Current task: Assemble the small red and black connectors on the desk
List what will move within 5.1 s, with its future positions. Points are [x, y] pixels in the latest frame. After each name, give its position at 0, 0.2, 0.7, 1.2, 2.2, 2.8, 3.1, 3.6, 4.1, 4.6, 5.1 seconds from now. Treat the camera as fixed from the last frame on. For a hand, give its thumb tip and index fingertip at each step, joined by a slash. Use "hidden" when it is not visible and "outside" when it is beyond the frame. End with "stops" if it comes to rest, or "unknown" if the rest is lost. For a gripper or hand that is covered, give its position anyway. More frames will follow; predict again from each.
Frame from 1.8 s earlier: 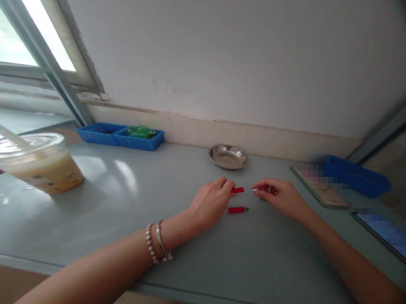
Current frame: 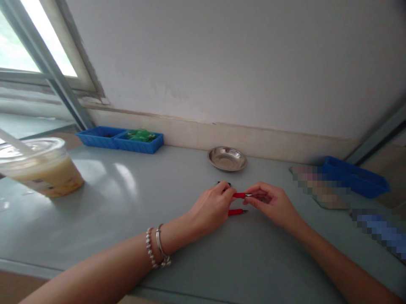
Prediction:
red-grip pen: [239, 195] [239, 196] [239, 196] [239, 196] [239, 196] [240, 194] [241, 195] [236, 199] [239, 203] stops
left hand: [227, 201]/[237, 198] [228, 202]/[237, 198] [228, 202]/[237, 199] [228, 202]/[237, 199] [232, 202]/[238, 198] [233, 198]/[238, 196] [233, 198]/[237, 196] [233, 201]/[234, 199] [241, 218]/[241, 203] [238, 212]/[240, 206] [238, 212]/[239, 208]
right hand: [246, 199]/[246, 196] [244, 201]/[246, 198] [245, 200]/[244, 198] [245, 199]/[243, 198] [245, 197]/[247, 201] [246, 195]/[247, 199] [245, 197]/[247, 198] [250, 195]/[249, 192] [262, 196]/[262, 194] [261, 195]/[262, 194] [249, 194]/[254, 200]

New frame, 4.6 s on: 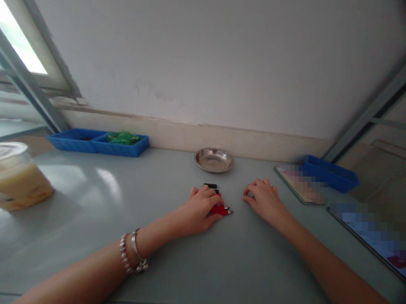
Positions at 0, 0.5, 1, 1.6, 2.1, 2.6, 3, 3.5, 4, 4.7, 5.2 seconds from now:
left hand: [221, 216]/[223, 210] [221, 216]/[222, 212] [218, 219]/[221, 213] [210, 197]/[211, 196] [211, 201]/[210, 198] [211, 195]/[213, 194] [216, 197]/[219, 195] [216, 198]/[219, 196] stops
right hand: [245, 197]/[245, 196] [231, 196]/[236, 202] [228, 198]/[232, 205] [230, 198]/[233, 199] [232, 198]/[235, 195] [231, 198]/[233, 195] [231, 197]/[234, 194] [231, 197]/[233, 194] [230, 196]/[231, 198] [229, 198]/[229, 200] [231, 195]/[232, 205]

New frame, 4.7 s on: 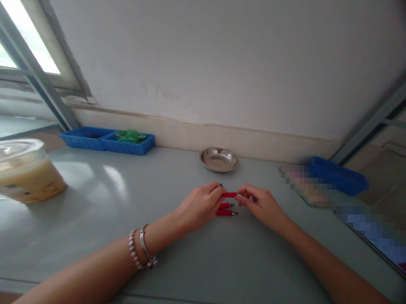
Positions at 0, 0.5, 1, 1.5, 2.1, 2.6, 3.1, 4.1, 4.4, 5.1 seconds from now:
red-grip pen: [230, 195] [229, 195] [228, 195] [229, 196] [221, 201] stops
black-grip pen: [221, 191] [221, 191] [221, 191] [221, 191] [221, 191] [218, 192] [230, 195] stops
left hand: [222, 199]/[225, 197] [223, 199]/[226, 197] [222, 199]/[226, 196] [220, 200]/[226, 198] [216, 200]/[219, 201] [210, 194]/[213, 191] [219, 195]/[223, 193] stops
right hand: [236, 197]/[235, 199] [238, 194]/[238, 204] [235, 197]/[235, 193] [234, 199]/[236, 201] [252, 194]/[254, 193] [256, 202]/[254, 201] [239, 196]/[239, 193] [236, 199]/[241, 196] [237, 198]/[241, 196] [237, 195]/[239, 198]

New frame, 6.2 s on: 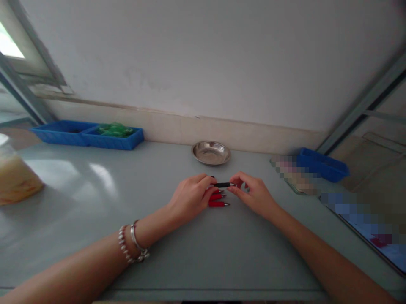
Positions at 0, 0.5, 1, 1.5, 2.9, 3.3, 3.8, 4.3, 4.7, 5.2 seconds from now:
black-grip pen: [223, 185] [220, 186] [210, 187] [212, 191] [212, 194] stops
black-grip pen: [209, 179] [209, 179] [209, 179] [209, 179] [218, 179] [223, 184] [222, 186] stops
left hand: [214, 188]/[216, 185] [213, 188]/[216, 186] [204, 188]/[206, 186] [207, 191]/[206, 190] [211, 181]/[210, 178] [214, 186]/[215, 184] [213, 188]/[213, 187] [212, 188]/[213, 188] [213, 189]/[213, 188] [214, 190]/[215, 193]
right hand: [228, 188]/[230, 184] [228, 187]/[230, 190] [244, 186]/[245, 183] [245, 191]/[243, 191] [231, 185]/[234, 182] [229, 186]/[230, 183] [227, 189]/[228, 185] [228, 189]/[228, 189] stops

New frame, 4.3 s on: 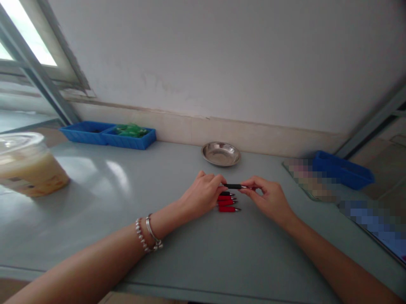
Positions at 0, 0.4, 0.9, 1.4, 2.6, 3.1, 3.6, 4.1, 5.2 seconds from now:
red-grip pen: [227, 209] [227, 209] [227, 209] [227, 209] [227, 209] [227, 209] [229, 212] [227, 199] [231, 191]
black-grip pen: [234, 187] [235, 187] [234, 188] [234, 186] [222, 183] [222, 190] [223, 190] hidden hidden
left hand: [224, 188]/[224, 187] [225, 188]/[225, 187] [226, 190]/[226, 193] [226, 188]/[225, 187] [217, 185]/[216, 184] [218, 185]/[219, 187] [221, 183]/[221, 185] [235, 204]/[228, 202] [234, 195]/[228, 194]
right hand: [241, 189]/[240, 189] [242, 188]/[240, 189] [242, 191]/[240, 191] [242, 188]/[242, 189] [239, 203]/[243, 204] [235, 223]/[238, 221] [237, 214]/[237, 211] [235, 203]/[237, 206] [238, 192]/[239, 198]

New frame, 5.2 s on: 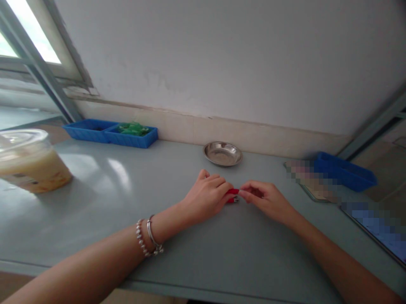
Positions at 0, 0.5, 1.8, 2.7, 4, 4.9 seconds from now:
red-grip pen: [233, 192] [234, 192] [234, 190] [232, 189] [220, 185] [220, 184]
left hand: [235, 195]/[229, 194] [236, 196]/[229, 195] [227, 192]/[232, 192] [232, 192]/[231, 188] [217, 180]/[217, 184] [226, 188]/[224, 187]
right hand: [239, 193]/[240, 199] [240, 191]/[247, 206] [241, 194]/[240, 197] [238, 194]/[240, 192] [252, 194]/[249, 195] [235, 212]/[233, 205]

